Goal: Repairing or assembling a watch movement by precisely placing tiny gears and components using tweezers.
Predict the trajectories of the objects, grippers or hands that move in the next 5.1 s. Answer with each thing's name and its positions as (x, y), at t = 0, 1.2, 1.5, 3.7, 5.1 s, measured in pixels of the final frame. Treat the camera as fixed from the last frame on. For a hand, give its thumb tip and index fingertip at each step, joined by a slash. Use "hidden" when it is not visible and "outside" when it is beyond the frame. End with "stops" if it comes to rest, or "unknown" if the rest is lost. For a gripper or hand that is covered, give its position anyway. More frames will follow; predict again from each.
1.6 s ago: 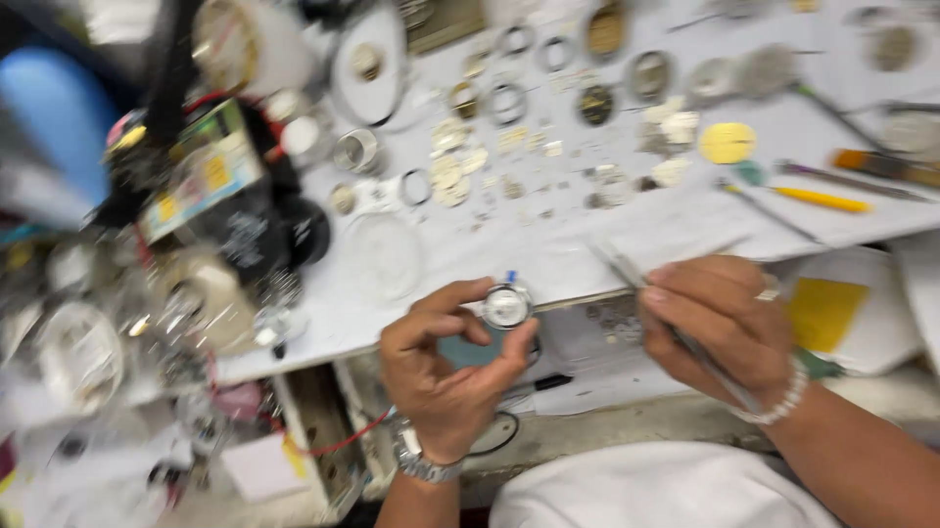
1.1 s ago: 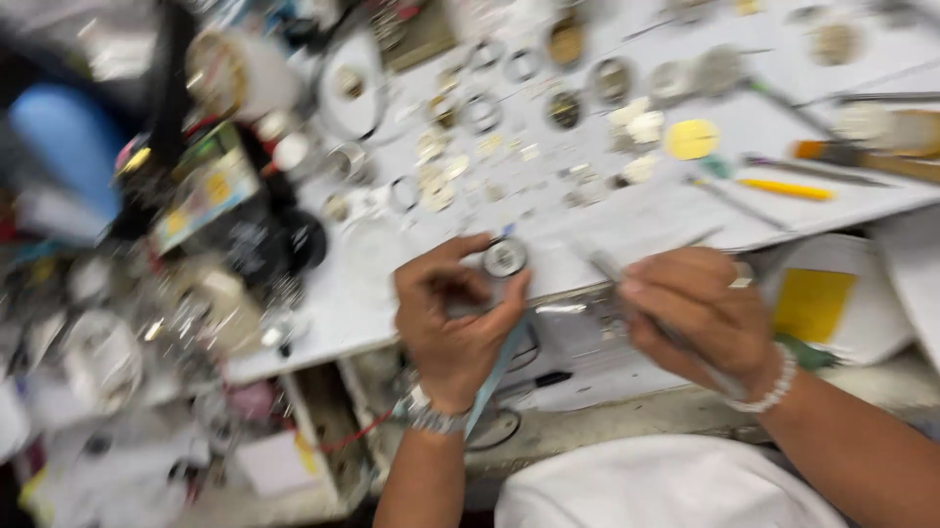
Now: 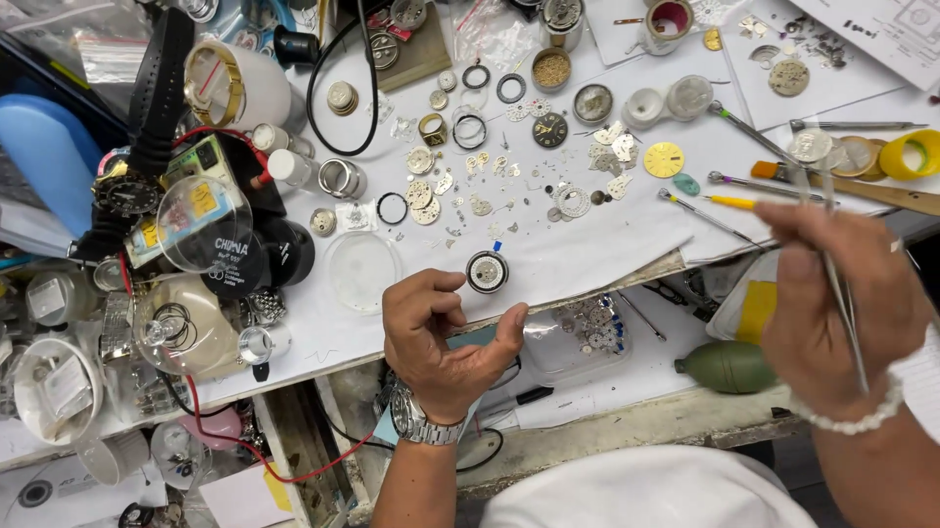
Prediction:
steel tweezers: (840, 286) (699, 157) (695, 158) hidden (489, 233)
left hand: (521, 305)/(453, 301) (507, 324)/(440, 303) (509, 324)/(439, 305) (503, 387)/(461, 358) (490, 392)/(454, 357)
right hand: (762, 253)/(775, 228) (639, 168)/(683, 146) (651, 160)/(675, 150) (721, 217)/(710, 193) (480, 227)/(455, 220)

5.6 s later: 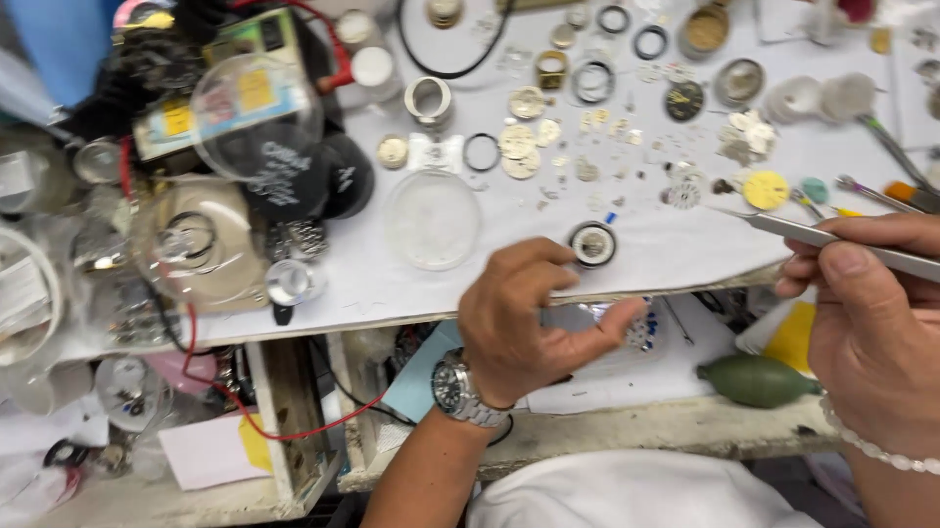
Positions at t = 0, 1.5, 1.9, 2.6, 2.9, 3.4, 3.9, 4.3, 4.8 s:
steel tweezers: (837, 243) (771, 373) (845, 357) (828, 323) (828, 327) (771, 376) (728, 349) (715, 358) (768, 347)
small white day disc: (684, 191) (684, 191) (684, 191) (684, 191) (684, 191) (662, 254) (615, 239) (602, 246) (600, 247)
left hand: (644, 310)/(565, 281) (643, 345)/(606, 341) (701, 375)/(670, 369) (709, 361)/(686, 352) (709, 357)/(686, 341) (637, 285)/(568, 230) (613, 275)/(563, 211) stops
right hand: (823, 249)/(825, 229) (749, 353)/(761, 353) (785, 339)/(805, 330) (805, 314)/(812, 306) (804, 319)/(810, 309) (757, 365)/(753, 362) (720, 340)/(705, 339) (699, 343)/(691, 344) (723, 335)/(729, 302)

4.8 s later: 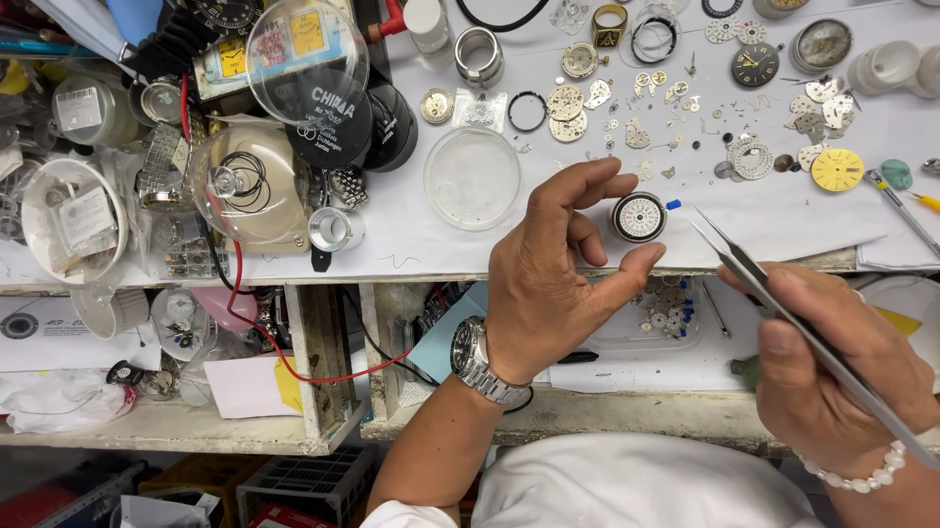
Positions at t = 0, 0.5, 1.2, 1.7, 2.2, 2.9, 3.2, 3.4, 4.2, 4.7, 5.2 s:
steel tweezers: (811, 337) (770, 328) (763, 326) (768, 330) (771, 336) (807, 315) (806, 321) (768, 340) (767, 329) (805, 313) (860, 300)
small white day disc: (639, 217) (638, 217) (637, 216) (641, 216) (641, 215) (637, 216) (641, 217) (643, 217) (642, 219) (651, 232) (647, 226)
left hand: (652, 247)/(602, 171) (650, 241)/(603, 173) (647, 238)/(615, 188) (649, 236)/(635, 213) (648, 236)/(636, 215) (651, 239)/(618, 189) (650, 240)/(624, 193) (654, 242)/(631, 196) (651, 241)/(625, 190) (656, 246)/(633, 208) (656, 241)/(623, 197)
right hand: (762, 321)/(774, 287) (714, 293)/(723, 284) (707, 287)/(714, 283) (707, 285)/(715, 282) (706, 285)/(711, 280) (757, 287)/(784, 279) (765, 293)/(795, 270) (729, 307)/(745, 293) (728, 306)/(744, 292) (779, 294)/(809, 283) (842, 315)/(852, 274)

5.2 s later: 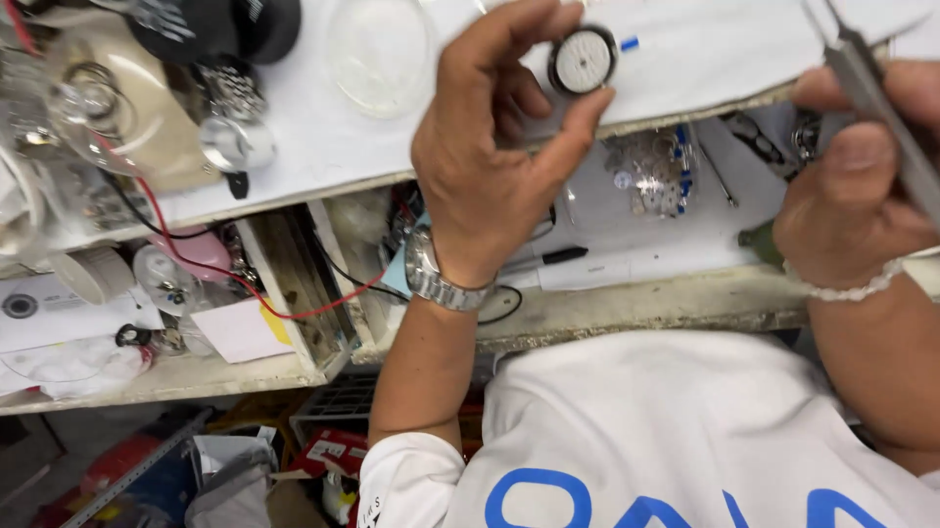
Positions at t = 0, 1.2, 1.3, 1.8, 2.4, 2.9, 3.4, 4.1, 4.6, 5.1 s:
steel tweezers: (878, 114) (840, 149) (835, 151) (818, 162) (793, 119) (775, 126) (792, 143) (779, 142) (734, 180) (730, 182)
watch movement in round black holder with blue stem: (583, 62) (596, 77) (595, 80) (584, 69) (582, 42) (582, 42) (582, 42) (582, 42) (569, 48) (562, 47)
small white day disc: (583, 62) (596, 77) (595, 80) (584, 69) (582, 42) (582, 42) (582, 42) (582, 42) (569, 48) (562, 47)
left hand: (603, 83)/(537, 20) (618, 95)/(555, 22) (618, 100)/(557, 18) (608, 102)/(541, 7) (616, 89)/outside (614, 89)/outside (611, 88)/outside (616, 89)/outside (607, 90)/outside (602, 89)/outside
right hand: (852, 138)/(871, 80) (811, 154)/(853, 106) (805, 156)/(849, 113) (787, 139)/(829, 101) (752, 84)/(770, 71) (749, 85)/(750, 80) (743, 109)/(758, 105) (749, 100)/(753, 94) (687, 152)/(704, 148) (678, 155)/(694, 153)

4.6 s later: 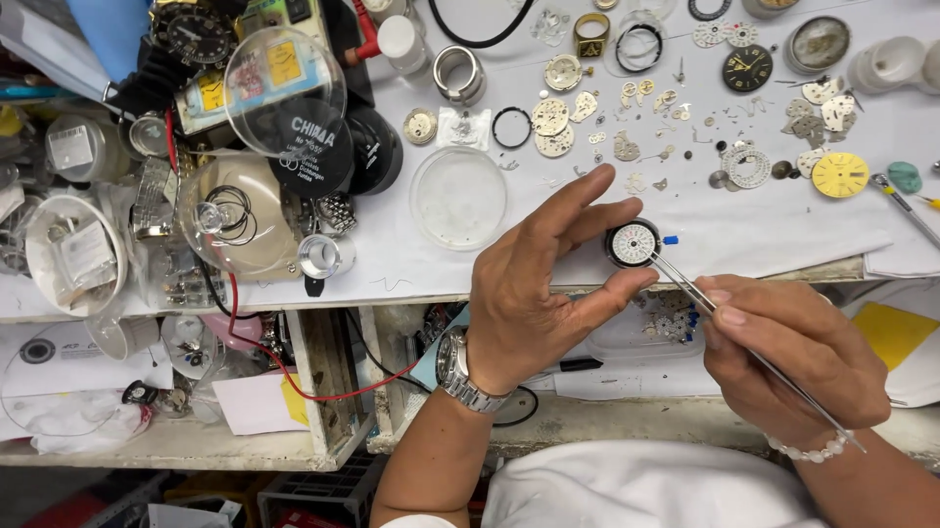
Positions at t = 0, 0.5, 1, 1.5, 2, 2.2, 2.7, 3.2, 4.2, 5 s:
steel tweezers: (756, 352) (752, 351) (753, 351) (752, 354) (752, 354) (752, 353) (751, 353) (738, 350) (831, 285) (749, 281)
watch movement in round black holder with blue stem: (633, 243) (629, 244) (630, 246) (630, 245) (629, 245) (629, 245) (630, 245) (631, 245) (642, 289) (635, 303)
small white day disc: (633, 243) (629, 244) (630, 246) (630, 245) (629, 245) (629, 245) (630, 245) (631, 245) (642, 289) (635, 303)
left hand: (655, 269)/(597, 185) (654, 271)/(597, 183) (653, 271)/(599, 183) (652, 269)/(599, 182) (652, 271)/(599, 183) (653, 269)/(600, 182) (652, 269)/(599, 182) (653, 269)/(602, 187) (660, 307)/(623, 239) (654, 318)/(621, 248)
right hand: (716, 321)/(730, 321) (707, 319)/(721, 322) (711, 307)/(718, 321) (711, 306)/(720, 321) (715, 304)/(717, 323) (712, 306)/(718, 321) (711, 308)/(717, 321) (715, 303)/(712, 320) (766, 290)/(735, 264) (679, 289)/(685, 280)

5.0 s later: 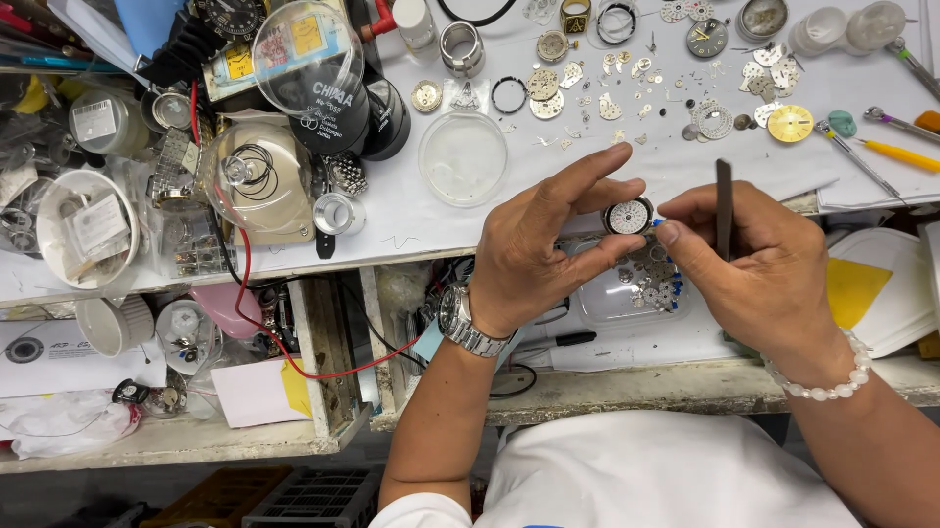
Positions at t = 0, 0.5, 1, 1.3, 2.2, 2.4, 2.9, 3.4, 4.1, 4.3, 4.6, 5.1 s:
steel tweezers: (724, 210) (721, 210) (701, 211) (700, 211) (705, 211) (717, 201) (702, 204) (698, 197) (698, 165) (707, 169) stops
small white day disc: (629, 217) (628, 216) (626, 215) (627, 215) (629, 216) (628, 217) (625, 219) (640, 211) (642, 221) (645, 225) stops
left hand: (645, 239)/(615, 159) (645, 239)/(616, 161) (644, 238)/(614, 162) (643, 238)/(615, 163) (643, 240)/(613, 166) (643, 241)/(612, 166) (641, 243)/(610, 167) (645, 242)/(622, 151) (654, 243)/(628, 146) (656, 245)/(634, 149) stops
right hand: (664, 225)/(669, 216) (658, 227)/(668, 220) (663, 223)/(670, 222) (666, 220)/(670, 221) (677, 211)/(672, 232) (668, 223)/(671, 222) (666, 222)/(666, 226) (656, 230)/(655, 221) (649, 205)/(661, 209) (653, 208)/(666, 209) (661, 200)/(666, 220) (666, 202)/(667, 214)

